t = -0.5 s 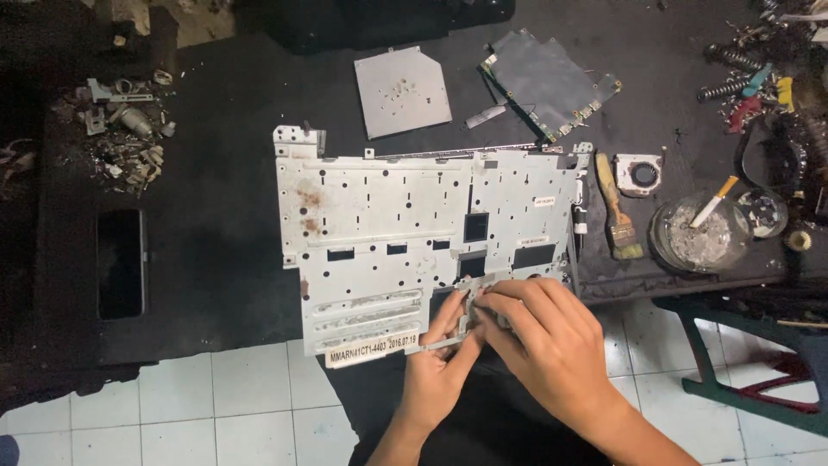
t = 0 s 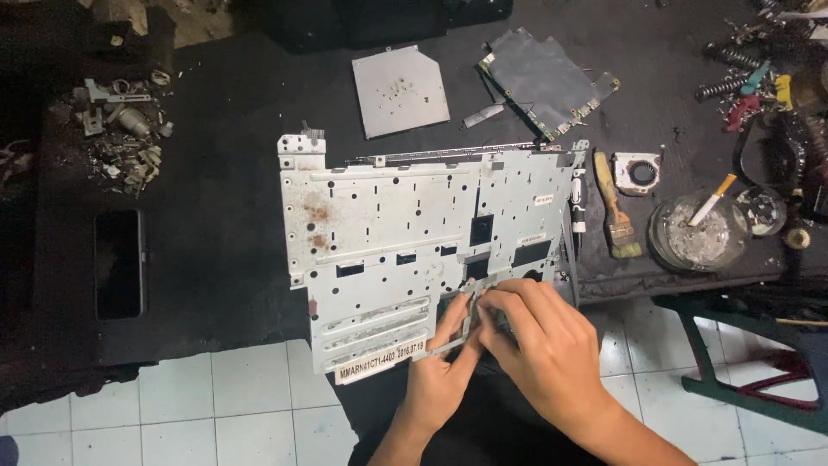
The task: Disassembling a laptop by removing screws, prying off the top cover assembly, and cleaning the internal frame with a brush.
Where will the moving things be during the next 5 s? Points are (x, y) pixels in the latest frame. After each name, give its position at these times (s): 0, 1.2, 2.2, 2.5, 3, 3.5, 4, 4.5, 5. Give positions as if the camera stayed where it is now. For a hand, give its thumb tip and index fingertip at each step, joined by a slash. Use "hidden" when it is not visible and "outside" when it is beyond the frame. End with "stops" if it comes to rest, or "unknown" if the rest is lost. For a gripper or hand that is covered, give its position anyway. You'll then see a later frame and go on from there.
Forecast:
perforated silver laptop frame plate: (437, 252) (400, 254) (448, 277) (454, 281) stops
left hand: (482, 339)/(468, 294) (432, 344)/(409, 294) (474, 347)/(449, 311) (477, 354)/(491, 357) (467, 375)/(480, 398) (339, 370)/(334, 374) (365, 364)/(359, 351) (359, 364)/(338, 347) (348, 387)/(327, 376)
right hand: (485, 306)/(490, 303) (606, 321)/(622, 331) (613, 400)/(604, 411) (613, 389)/(604, 389) (602, 386)/(599, 373) (626, 351)/(642, 340) (581, 313)/(604, 301) (580, 312)/(608, 299) (579, 314)/(601, 307)

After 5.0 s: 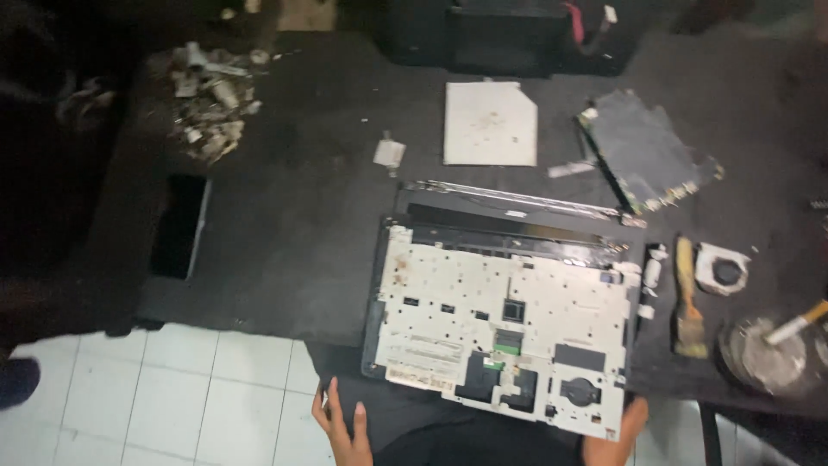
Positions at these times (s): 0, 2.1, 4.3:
perforated silver laptop frame plate: (502, 333) (486, 308) (507, 314)
left hand: (355, 400)/(336, 381) (360, 376)/(341, 361) (283, 319)/(289, 319)
right hand: (606, 394)/(631, 392) (599, 420)/(602, 429) (603, 333)/(635, 295)

